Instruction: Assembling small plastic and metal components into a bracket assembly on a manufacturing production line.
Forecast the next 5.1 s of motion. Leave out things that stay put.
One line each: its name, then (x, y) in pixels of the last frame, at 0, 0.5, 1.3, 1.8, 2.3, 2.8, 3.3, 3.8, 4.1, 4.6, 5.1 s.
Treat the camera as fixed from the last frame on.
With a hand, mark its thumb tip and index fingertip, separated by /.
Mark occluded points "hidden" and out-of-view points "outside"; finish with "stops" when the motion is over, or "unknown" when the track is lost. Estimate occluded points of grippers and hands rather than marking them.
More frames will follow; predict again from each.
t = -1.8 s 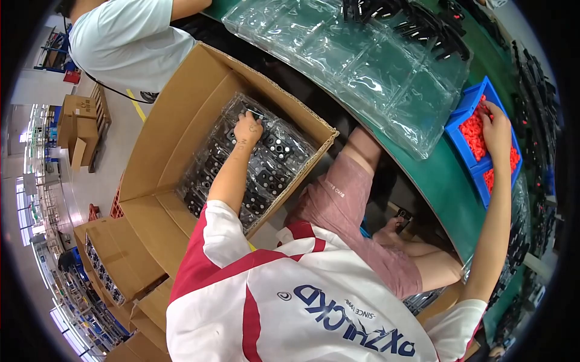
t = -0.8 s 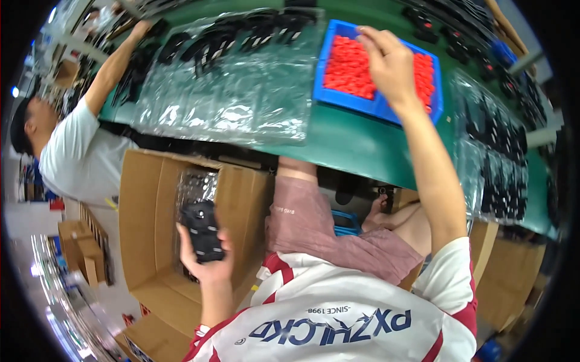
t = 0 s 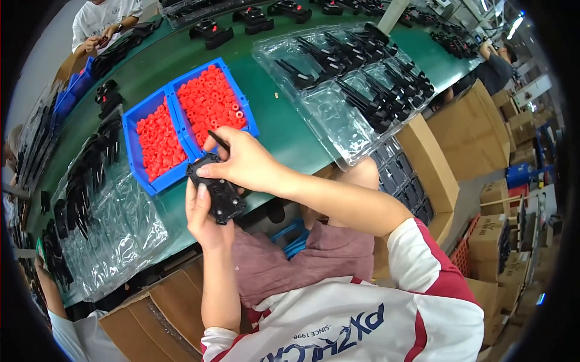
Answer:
black plastic base housing: (217, 189) (210, 189) (221, 187) (222, 187) (227, 186) (226, 183) (233, 194) (217, 184) (222, 190) stops
red plastic button: (198, 186) (204, 169) (209, 169) (210, 168) (216, 167) (216, 164) (211, 166) (207, 167) (215, 171) stops
red plastic ring gear: hidden hidden hidden hidden (220, 183) (200, 191) (228, 180) (217, 182) (222, 189) (223, 191) hidden
black clamp jaw with springs: hidden hidden hidden hidden hidden (91, 148) (110, 125) (132, 154) (194, 142) (204, 154) (208, 155)
black tweezers: (219, 141) (191, 97) (223, 185) (222, 175) (233, 193) (221, 203) (175, 165) (143, 133) (223, 139) (293, 147) (281, 194)
left hand: (198, 188)/(205, 162) (189, 186)/(206, 162) (200, 177)/(212, 162) (201, 177)/(213, 161) (206, 175)/(216, 156) (208, 173)/(218, 151) (208, 170)/(220, 154) (191, 178)/(211, 157) (196, 180)/(215, 159) (216, 185)/(217, 164) (228, 192)/(219, 167)
right hand: (208, 173)/(214, 163) (207, 98)/(205, 91) (218, 183)/(203, 179) (224, 179)/(208, 178) (236, 187)/(217, 189) (213, 184)/(189, 187) (100, 143)/(98, 137) (151, 139)/(143, 133) (223, 140)/(207, 134) (278, 136)/(273, 153) (268, 187)/(267, 204)

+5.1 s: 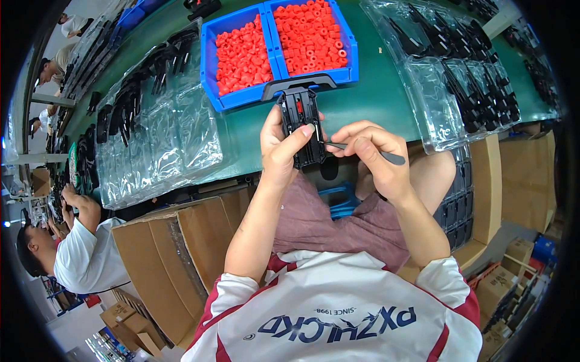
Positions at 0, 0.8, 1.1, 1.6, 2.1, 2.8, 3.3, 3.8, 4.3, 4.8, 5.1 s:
black plastic base housing: (303, 129) (299, 127) (301, 130) (305, 130) (305, 128) (299, 126) (299, 126) (303, 130) (310, 145) (313, 148) (317, 148)
red plastic button: (299, 107) (294, 107) (296, 108) (300, 110) (301, 110) (295, 109) (291, 108) (298, 115) (305, 123) (309, 124) (314, 126)
black clamp jaw with springs: (298, 83) (291, 84) (294, 85) (297, 87) (296, 88) (285, 83) (284, 85) (288, 93) (300, 100) (307, 93) (314, 97)
black tweezers: (367, 151) (364, 159) (363, 163) (361, 180) (357, 179) (361, 176) (364, 173) (350, 180) (375, 176) (387, 183) (388, 185)
left hand: (306, 130)/(303, 101) (305, 128)/(298, 102) (308, 129)/(299, 104) (312, 130)/(302, 109) (312, 131)/(301, 110) (307, 122)/(294, 106) (305, 123)/(293, 105) (309, 128)/(296, 111) (315, 147)/(310, 116) (320, 149)/(315, 113) (321, 150)/(319, 115)
right hand: (356, 138)/(347, 156) (346, 152)/(334, 150) (344, 158)/(333, 154) (343, 169)/(336, 165) (339, 169)/(333, 163) (330, 170)/(324, 163) (343, 169)/(338, 161) (340, 169)/(333, 164) (359, 176)/(347, 174) (378, 189)/(367, 188) (373, 187)/(364, 186)

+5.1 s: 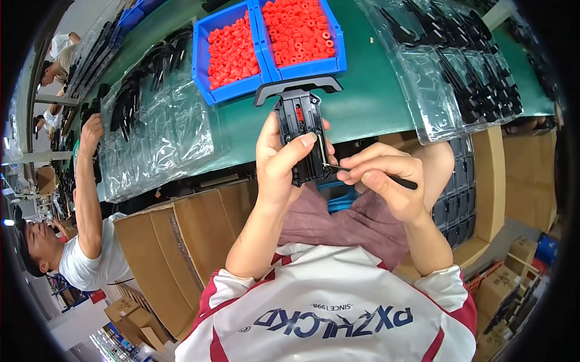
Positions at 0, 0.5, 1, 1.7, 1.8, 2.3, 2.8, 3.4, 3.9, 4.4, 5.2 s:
black plastic base housing: (304, 138) (304, 137) (307, 141) (318, 141) (317, 142) (313, 141) (309, 141) (294, 141) (336, 123) (377, 128) (347, 118)
red plastic button: (300, 115) (302, 114) (306, 117) (318, 118) (319, 120) (312, 117) (307, 118) (286, 122) (324, 104) (372, 109) (340, 97)
red plastic ring gear: hidden hidden hidden (324, 145) (322, 144) (314, 141) (311, 144) (326, 133) (339, 125) (377, 132) (345, 119)
black clamp jaw with springs: (297, 86) (297, 83) (305, 91) (318, 93) (319, 96) (310, 89) (305, 92) (275, 98) (312, 77) (366, 82) (334, 77)
black clamp jaw with prongs: hidden hidden hidden hidden hidden hidden (406, 32) (400, 24) (375, 159) (406, 168) (350, 159)
black tweezers: (376, 175) (379, 178) (378, 181) (361, 191) (362, 190) (359, 202) (368, 201) (417, 26) (370, 211) (394, 217) hidden
left hand: (307, 139)/(306, 105) (306, 136)/(309, 105) (309, 141)/(309, 110) (315, 139)/(320, 113) (317, 140)/(319, 113) (309, 128)/(319, 111) (304, 132)/(311, 110) (295, 146)/(291, 114) (330, 143)/(320, 105) (378, 138)/(368, 108) (344, 108)/(336, 88)
right hand: (361, 177)/(351, 175) (370, 178)/(359, 177) (360, 182)/(351, 180) (341, 190)/(331, 184) (338, 186)/(326, 179) (335, 206)/(327, 197) (338, 204)/(326, 199) (403, 29)/(399, 25) (344, 194)/(343, 179) (385, 195)/(392, 187) (463, 168)/(466, 165)

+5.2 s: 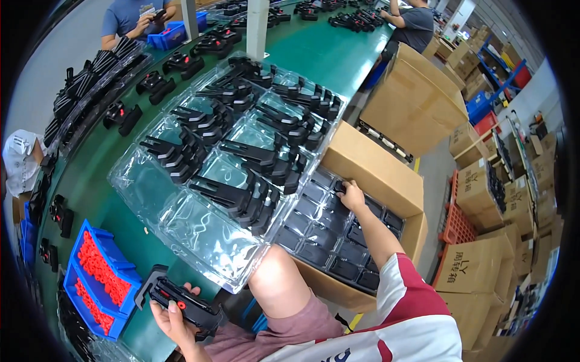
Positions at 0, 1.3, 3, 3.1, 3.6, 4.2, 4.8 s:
black plastic base housing: (181, 304) (221, 331) (199, 356) (197, 359) outside (198, 360) (77, 293)
red plastic button: (165, 294) (210, 319) hidden hidden hidden hidden hidden
red plastic ring gear: (181, 306) (223, 332) hidden hidden hidden hidden hidden
black clamp jaw with springs: (150, 283) (202, 309) (175, 349) (176, 354) (192, 352) (177, 347) (59, 293)
black clamp jaw with prongs: (211, 324) (247, 348) outside outside outside outside (104, 294)
black plastic cover plate: (339, 187) (253, 339) (199, 354) (197, 357) (207, 361) (197, 358) (76, 292)
left hand: (172, 303)/(159, 286) (214, 332)/(199, 315) (196, 355)/(182, 341) (188, 358)/(175, 344) outside/(183, 354) outside/(172, 350) (149, 348)/(143, 337)
right hand: (341, 191)/(343, 185) (258, 328)/(231, 330) (199, 354)/(192, 338) outside/(202, 344) outside/(225, 356) outside/(222, 358) (91, 299)/(88, 280)

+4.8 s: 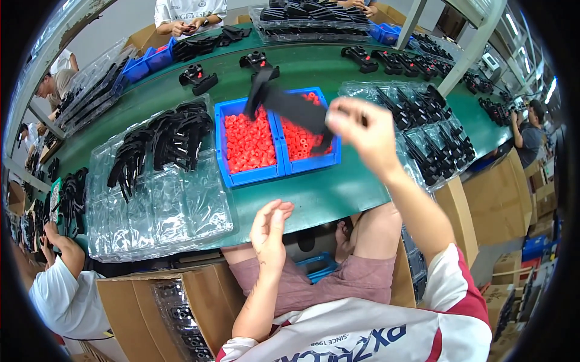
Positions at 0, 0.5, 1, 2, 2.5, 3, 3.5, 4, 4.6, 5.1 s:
black tweezers: (363, 120) hidden hidden (250, 117) (251, 97) (363, 193) (339, 175) (326, 183) (309, 191) (188, 129)
black plastic base housing: hidden hidden hidden (182, 315) (203, 302) (322, 218) (313, 209) (288, 197) (292, 199) (287, 198)
red plastic button: hidden hidden hidden hidden (245, 99) (331, 197) (313, 188) (281, 180) stops
left hand: (275, 213)/(275, 201) (291, 263)/(289, 250) (195, 305)/(189, 293) (183, 315)/(179, 315) (191, 319)/(195, 295) (303, 218)/(311, 200) (299, 209)/(296, 183) (277, 195)/(281, 169) (289, 197)/(288, 171) (282, 188)/(289, 170)
right hand: (331, 124)/(331, 113) (263, 116)/(263, 112) (252, 116)/(239, 108) (252, 117)/(249, 116) (246, 99)/(242, 98) (334, 202)/(333, 195) (318, 185)/(314, 175) (300, 111)/(294, 102) (298, 201)/(291, 193) (189, 131)/(187, 129)

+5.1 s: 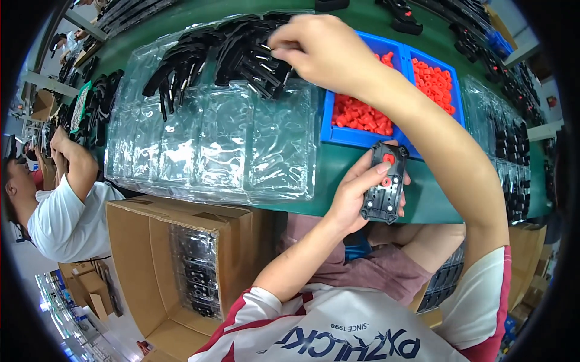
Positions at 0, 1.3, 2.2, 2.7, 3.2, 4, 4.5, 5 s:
black tweezers: (285, 46) hidden (437, 264) (417, 281) (436, 263) (432, 271) (430, 275) (427, 273)
black plastic base housing: (384, 183) (395, 229) (400, 228) (392, 220) (398, 226) (386, 216) (398, 224) (401, 228)
red plastic button: (389, 159) (402, 210) (403, 207) (389, 199) (398, 206) (382, 198) (401, 204) (406, 209)
red plastic ring gear: (386, 182) (394, 233) (402, 230) (396, 220) (401, 229) (389, 217) (399, 227) (403, 231)
black clamp jaw with springs: hidden (409, 188) (410, 184) (391, 175) (403, 184) (381, 174) (407, 179) (413, 186)
left hand: (386, 170)/(396, 149) (398, 220)/(406, 204) (403, 220)/(406, 201) (396, 210)/(390, 193) (402, 218)/(400, 197) (389, 208)/(383, 191) (400, 216)/(403, 200) (406, 219)/(410, 204)
right hand: (287, 50)/(282, 47) (448, 205)/(446, 206) (425, 258)/(417, 258) (409, 266)/(407, 259) (422, 255)/(418, 251) (405, 263)/(403, 255) (417, 269)/(411, 267) (415, 268)/(407, 267)

